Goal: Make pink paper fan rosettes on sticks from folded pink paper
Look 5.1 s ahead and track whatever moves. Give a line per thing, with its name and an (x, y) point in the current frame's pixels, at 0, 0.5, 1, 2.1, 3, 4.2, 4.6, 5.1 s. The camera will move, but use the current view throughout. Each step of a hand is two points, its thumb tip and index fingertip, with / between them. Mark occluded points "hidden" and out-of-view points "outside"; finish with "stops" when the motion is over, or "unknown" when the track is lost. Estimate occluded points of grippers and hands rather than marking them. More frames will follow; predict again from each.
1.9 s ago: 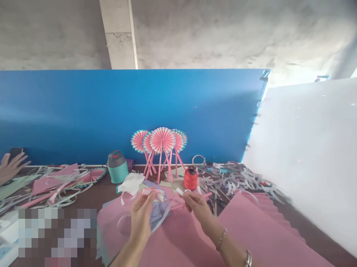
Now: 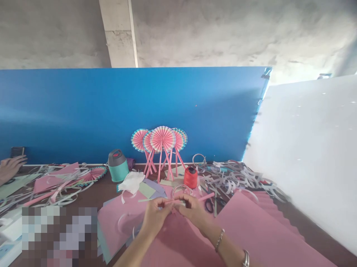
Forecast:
pleated pink paper bundle: (173, 203) (178, 201) (175, 194) (174, 203) stops
short white tape strip: (176, 202) (179, 200) (176, 192) (174, 203) stops
left hand: (175, 202)/(175, 206) (171, 200)/(177, 195) (169, 199)/(170, 195) (176, 208)/(178, 204) (176, 209)/(179, 207) (177, 205)/(180, 200) (176, 210)/(178, 197) (174, 205)/(177, 198)
right hand: (176, 207)/(175, 202) (185, 200)/(183, 195) (183, 194)/(183, 188) (177, 203)/(177, 210) (179, 205)/(180, 211) (177, 204)/(180, 209) (178, 201)/(179, 204) (178, 200)/(177, 206)

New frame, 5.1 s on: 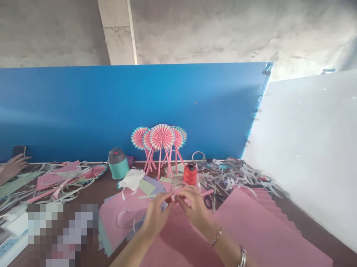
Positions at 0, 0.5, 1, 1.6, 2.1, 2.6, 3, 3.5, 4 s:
pleated pink paper bundle: (173, 199) (174, 201) (175, 201) (175, 201) (175, 200) (175, 201) (176, 199) (154, 177) (158, 179)
short white tape strip: (173, 198) hidden hidden hidden hidden hidden hidden (208, 175) hidden
left hand: (173, 201)/(176, 195) (174, 203)/(179, 198) (174, 204)/(179, 198) (173, 204)/(180, 197) (173, 205)/(181, 197) (173, 205)/(180, 198) (174, 203)/(180, 198) (149, 186)/(149, 181) (152, 187)/(153, 182)
right hand: (177, 197)/(176, 202) (176, 197)/(176, 204) (176, 197)/(177, 204) (175, 199)/(177, 205) (176, 199)/(177, 205) (176, 200)/(178, 207) (181, 200)/(179, 205) (208, 176)/(206, 182) (182, 202)/(180, 206)

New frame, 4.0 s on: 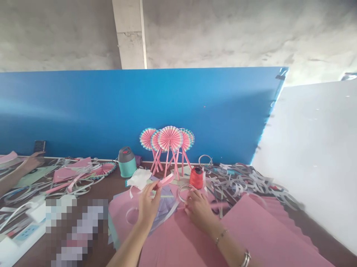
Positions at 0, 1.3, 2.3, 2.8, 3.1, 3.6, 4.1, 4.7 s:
pleated pink paper bundle: (165, 180) (170, 181) (164, 183) (176, 191) (178, 194) (178, 195) stops
pink paper stick: (215, 206) (208, 214) (209, 206) (212, 206) (210, 207) (212, 207) (213, 208) (215, 204)
left hand: (159, 188)/(160, 183) (161, 191)/(164, 184) (159, 189)/(164, 183) (170, 194)/(175, 189) (171, 196)/(175, 192) (172, 197)/(176, 192) (175, 197)/(175, 197) (172, 197)/(172, 198)
right hand: (188, 206)/(185, 209) (180, 206)/(180, 210) (188, 203)/(181, 200) (191, 197)/(185, 200) (190, 197)/(185, 199) (189, 197)/(185, 201) (190, 199)/(186, 203) (186, 198)/(186, 201)

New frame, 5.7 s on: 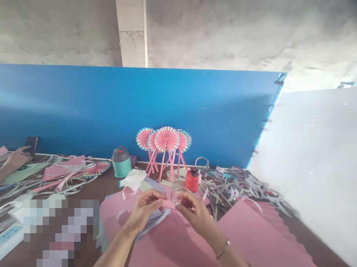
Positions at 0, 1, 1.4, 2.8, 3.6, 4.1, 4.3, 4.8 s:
pleated pink paper bundle: (168, 204) (171, 197) (170, 198) (168, 198) (165, 199) (165, 201) stops
pink paper stick: (187, 210) (185, 209) (185, 211) (179, 218) (177, 213) (177, 212) (177, 213) (177, 215)
left hand: (163, 199)/(163, 200) (170, 199)/(165, 179) (168, 200)/(166, 180) (172, 200)/(167, 182) (167, 195)/(169, 196) (166, 196)/(170, 198) stops
right hand: (178, 205)/(177, 200) (176, 207)/(177, 215) (181, 206)/(176, 197) (177, 208)/(173, 209) (175, 206)/(176, 214) stops

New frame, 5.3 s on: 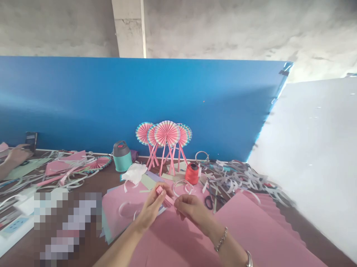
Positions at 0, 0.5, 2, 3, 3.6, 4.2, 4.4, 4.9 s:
pleated pink paper bundle: (166, 197) (166, 197) (166, 197) (169, 197) (173, 196) (174, 198) (172, 196) (174, 189)
pink paper stick: (179, 211) (182, 214) (193, 230) (195, 226) (186, 208) (186, 209) (184, 208) (211, 207)
left hand: (166, 191)/(170, 194) (164, 190)/(169, 191) (164, 188)/(167, 191) (168, 192)/(173, 191) (174, 195)/(174, 195) (169, 189)/(176, 198) (167, 188)/(173, 192) (171, 190)/(171, 189)
right hand: (174, 204)/(177, 210) (174, 203)/(181, 212) (173, 209)/(176, 207) (173, 208)/(174, 204) (174, 201)/(174, 199) (175, 203)/(182, 206) (176, 204)/(178, 203) (182, 198)/(176, 186)

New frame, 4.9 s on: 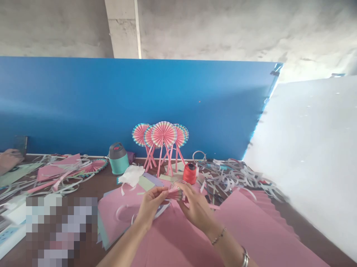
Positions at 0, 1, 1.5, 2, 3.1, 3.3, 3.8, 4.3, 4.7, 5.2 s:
pleated pink paper bundle: (172, 191) (168, 191) (142, 190) (151, 191) (151, 189) (154, 186) (157, 183) (155, 185) (153, 186) (144, 178)
pink paper stick: (210, 206) (207, 209) (158, 218) (149, 231) (154, 233) (158, 231) (170, 222) (170, 223) (172, 219) (164, 215)
thin roll of double-sided tape: hidden hidden (179, 189) (177, 183) (180, 185) (181, 185) (189, 181) (186, 183) (189, 194) (180, 185)
left hand: (169, 191)/(169, 191) (164, 188)/(169, 187) (141, 180)/(142, 182) (160, 188)/(160, 184) (163, 185)/(160, 190) (167, 182)/(164, 188) (171, 181)/(163, 178) (169, 182)/(162, 179) (168, 182)/(161, 181) (154, 172)/(151, 170)
right hand: (180, 198)/(174, 187) (178, 200)/(171, 192) (183, 197)/(179, 199) (181, 197)/(177, 200) (183, 197)/(178, 201) (185, 194)/(180, 197) (189, 190)/(183, 192) (188, 190)/(186, 202) (185, 190)/(189, 203) (183, 195)/(180, 202)

